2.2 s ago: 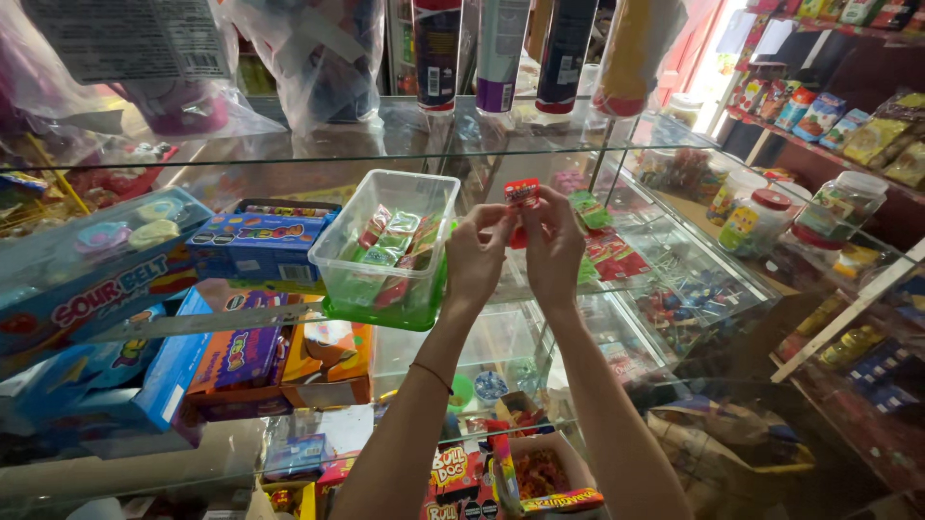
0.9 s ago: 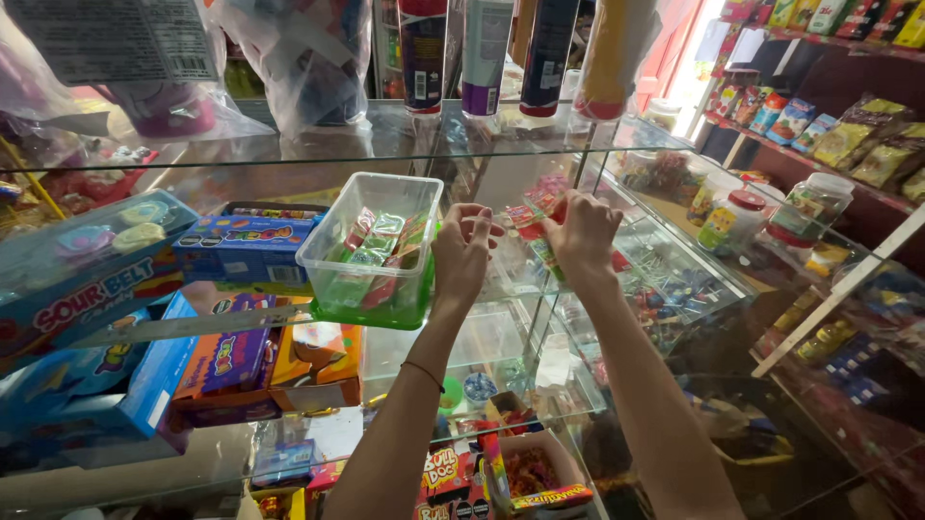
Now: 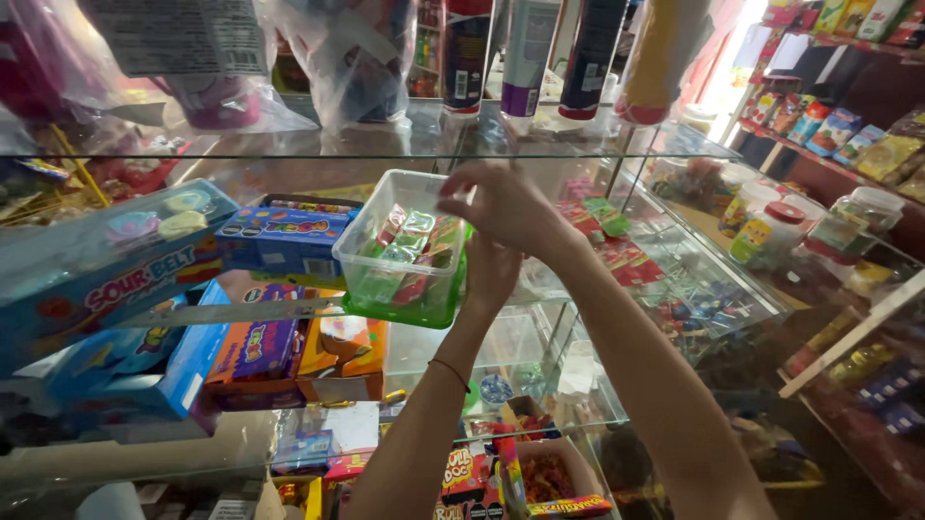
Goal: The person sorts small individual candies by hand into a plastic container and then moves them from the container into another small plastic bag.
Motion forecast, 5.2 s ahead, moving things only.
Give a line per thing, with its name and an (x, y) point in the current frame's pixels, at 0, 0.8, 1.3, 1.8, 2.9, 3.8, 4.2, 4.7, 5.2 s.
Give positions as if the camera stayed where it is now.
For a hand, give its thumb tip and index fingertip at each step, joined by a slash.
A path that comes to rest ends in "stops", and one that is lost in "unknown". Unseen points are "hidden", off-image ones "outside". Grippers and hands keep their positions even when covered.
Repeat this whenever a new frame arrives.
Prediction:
green candy packet: (412, 234) (404, 211) (545, 213) (532, 224) (539, 221) (644, 257) (639, 262) stops
left hand: (516, 221)/(523, 220) (522, 223)/(527, 214) (497, 218)/(514, 208) (517, 215)/(518, 215) (505, 201)/(522, 217) (503, 204)/(524, 221) (511, 208)/(528, 226) (496, 210)/(506, 227) (508, 213)/(518, 224)
right hand: (434, 211)/(442, 197) (422, 208)/(425, 178) (571, 191)/(569, 181) (541, 210)/(549, 192) (524, 235)/(538, 226) (623, 259)/(631, 255) (535, 218)/(534, 215) (405, 274)/(417, 239) (422, 209)/(424, 206)

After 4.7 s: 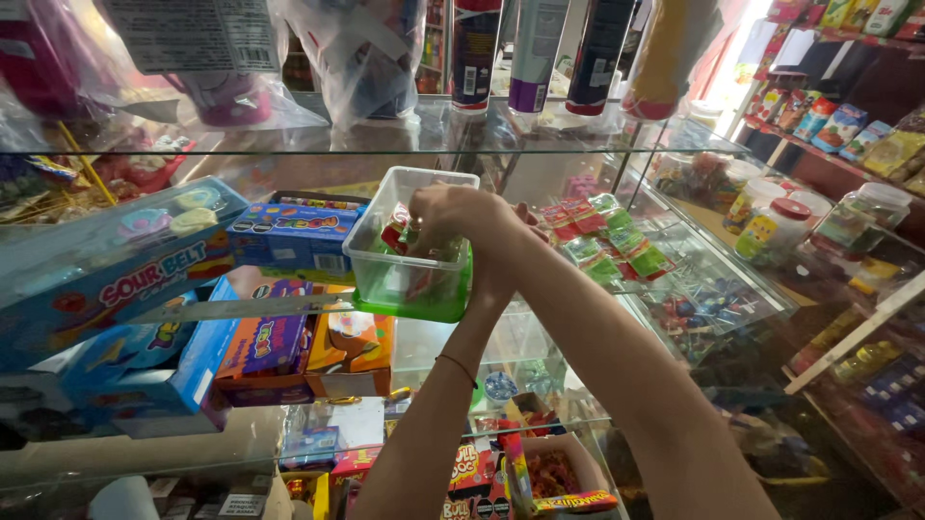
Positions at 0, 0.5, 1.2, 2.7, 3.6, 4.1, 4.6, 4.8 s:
green candy packet: hidden hidden (527, 193) (530, 224) (537, 226) stops
red candy packet: hidden hidden (395, 230) (395, 230) (393, 231) (385, 230) (487, 186) (520, 188)
left hand: (499, 208)/(510, 225) (511, 210)/(521, 222) (507, 198)/(537, 213) (507, 213)/(501, 200) (513, 221)/(513, 214) (515, 206)/(519, 206) (514, 206)/(522, 210) (511, 221)/(520, 204)
right hand: (408, 273)/(420, 237) (425, 207)/(427, 204) (527, 221)/(526, 211) (528, 253)/(525, 250) (393, 227)/(402, 207) (401, 216)/(401, 212) (500, 201)/(503, 175) (522, 208)/(533, 190)

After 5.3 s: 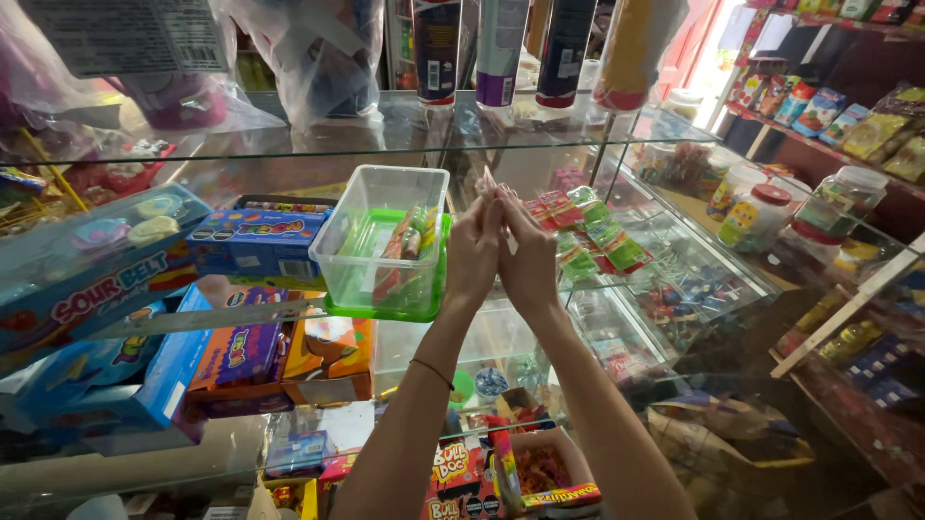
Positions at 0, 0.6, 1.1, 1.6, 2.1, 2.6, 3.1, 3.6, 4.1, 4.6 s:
red candy packet: (491, 188) (494, 198) (515, 212) (528, 261) (528, 256) (531, 259) (534, 261) stops
red candy packet: hidden hidden hidden hidden hidden hidden (383, 244) (469, 200) (522, 197) (502, 200)
left hand: (501, 199)/(514, 208) (485, 200)/(501, 194) (493, 202)/(497, 194) (487, 203)/(499, 199) (486, 203)/(498, 200) (494, 223)/(500, 223) (499, 218)/(506, 206) (484, 212)/(508, 212) (529, 205)/(522, 202) (501, 205)/(494, 190)
right hand: (492, 221)/(489, 191) (501, 219)/(512, 186) (499, 241)/(518, 202) (517, 279)/(528, 267) (504, 272)/(521, 254) (378, 258)/(379, 232) (390, 276)/(370, 245) (500, 179)/(491, 160) (524, 177)/(517, 164) (518, 206)/(518, 183)

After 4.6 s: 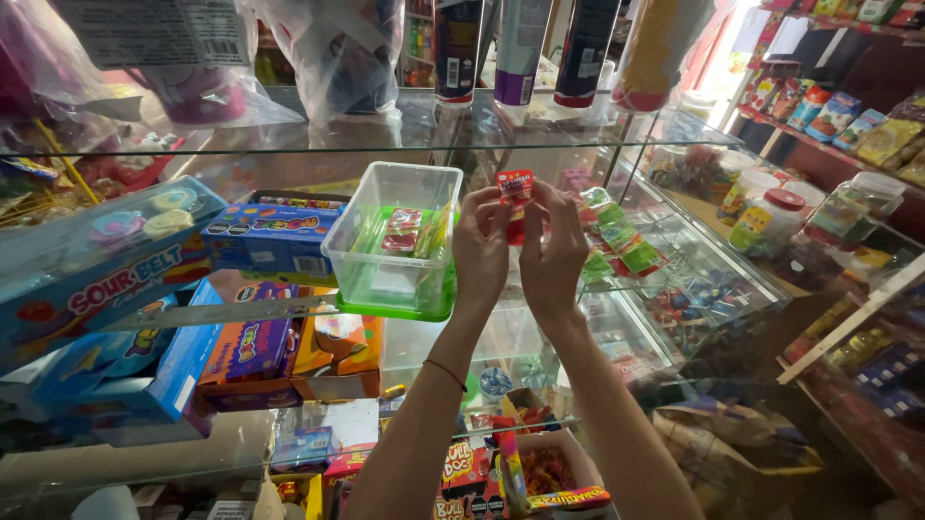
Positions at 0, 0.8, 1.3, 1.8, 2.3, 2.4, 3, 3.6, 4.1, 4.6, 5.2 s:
red candy packet: (516, 199) (571, 175) (541, 204) (544, 208) stops
red candy packet: (402, 230) (402, 230) (402, 230) (402, 230) (402, 231) (402, 229) (429, 179) (514, 182) (513, 184) (521, 205) (520, 207)
left hand: (514, 204)/(507, 189) (506, 201)/(516, 194) (522, 203)/(520, 200) (504, 234)/(508, 224) (524, 227)/(522, 232) (524, 223)/(524, 229) (524, 198)/(526, 215) (505, 195)/(519, 199) (507, 202)/(518, 197) (483, 194)/(484, 184) (482, 195)/(485, 183)
right hand: (531, 206)/(531, 183) (549, 191)/(564, 168) (527, 216)/(545, 211) (464, 179)/(470, 176) (405, 263)/(415, 236) (400, 256)/(410, 231) (445, 190)/(438, 164) (512, 223)/(514, 211) (507, 227)/(515, 205) (508, 227)/(521, 222) (519, 223)/(540, 214)

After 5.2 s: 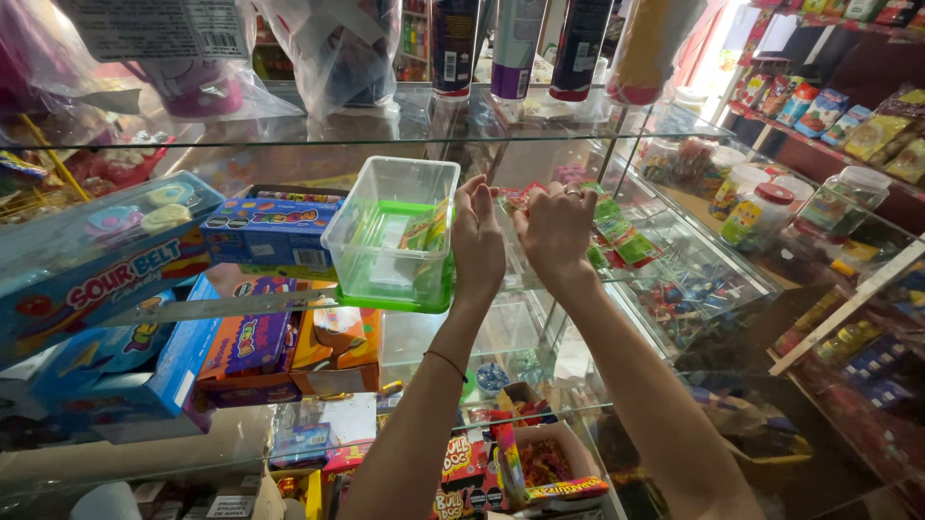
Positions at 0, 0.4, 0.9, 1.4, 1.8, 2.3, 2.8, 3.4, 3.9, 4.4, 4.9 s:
green candy packet: (422, 230) (422, 230) (422, 218) (422, 205) (421, 193) (516, 182) (495, 186) (505, 188) (538, 194) (569, 237) (567, 232)
left hand: (481, 188)/(483, 176) (491, 208)/(498, 190) (490, 212)/(491, 193) (500, 217)/(504, 204) (508, 216)/(515, 206) (502, 184)/(524, 199) (504, 190)/(518, 204) (512, 194)/(525, 214) (536, 198)/(551, 225) (528, 200)/(548, 222) (520, 202)/(530, 221)
right hand: (516, 217)/(537, 208) (465, 176)/(470, 173) (405, 233)/(407, 226) (435, 204)/(421, 202) (458, 180)/(440, 170) (549, 199)/(541, 191) (540, 258)/(564, 233) (526, 269)/(555, 226) (533, 235)/(548, 215) (565, 257)/(578, 247) (502, 211)/(500, 203)

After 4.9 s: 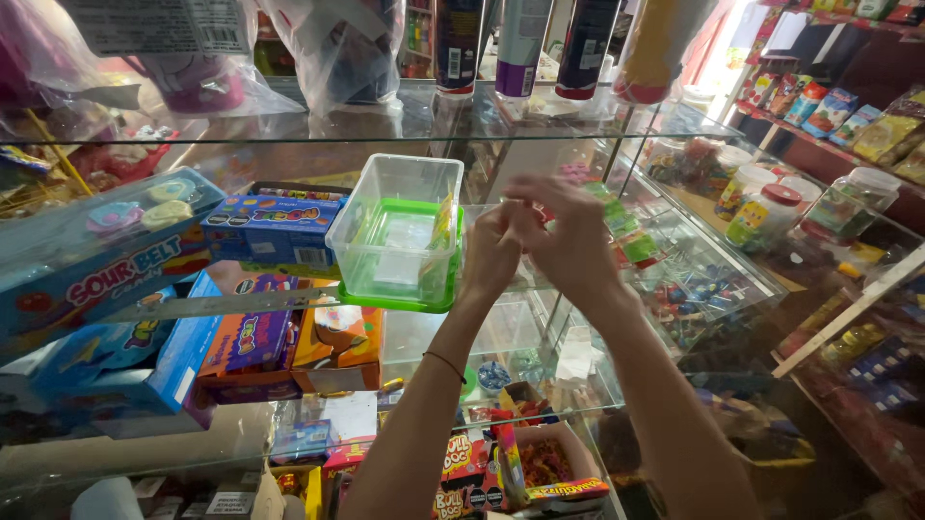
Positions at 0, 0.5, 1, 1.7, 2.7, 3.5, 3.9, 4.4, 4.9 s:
green candy packet: hidden hidden hidden (514, 202) (541, 216) (557, 232) hidden hidden hidden
left hand: (523, 200)/(533, 220) (511, 220)/(513, 230) (515, 233)/(527, 235) (512, 196)/(533, 214) (537, 216)/(529, 215) (538, 211)/(540, 215) (519, 230)/(526, 229) (523, 226)/(528, 220) (526, 220)/(530, 219)
right hand: (505, 209)/(503, 201) (432, 239)/(433, 229) (422, 270)/(399, 223) (532, 170)/(541, 138) (563, 252)/(574, 237) (538, 254)/(541, 236) (450, 187)/(445, 185) (434, 260)/(431, 209) (445, 204)/(433, 197)

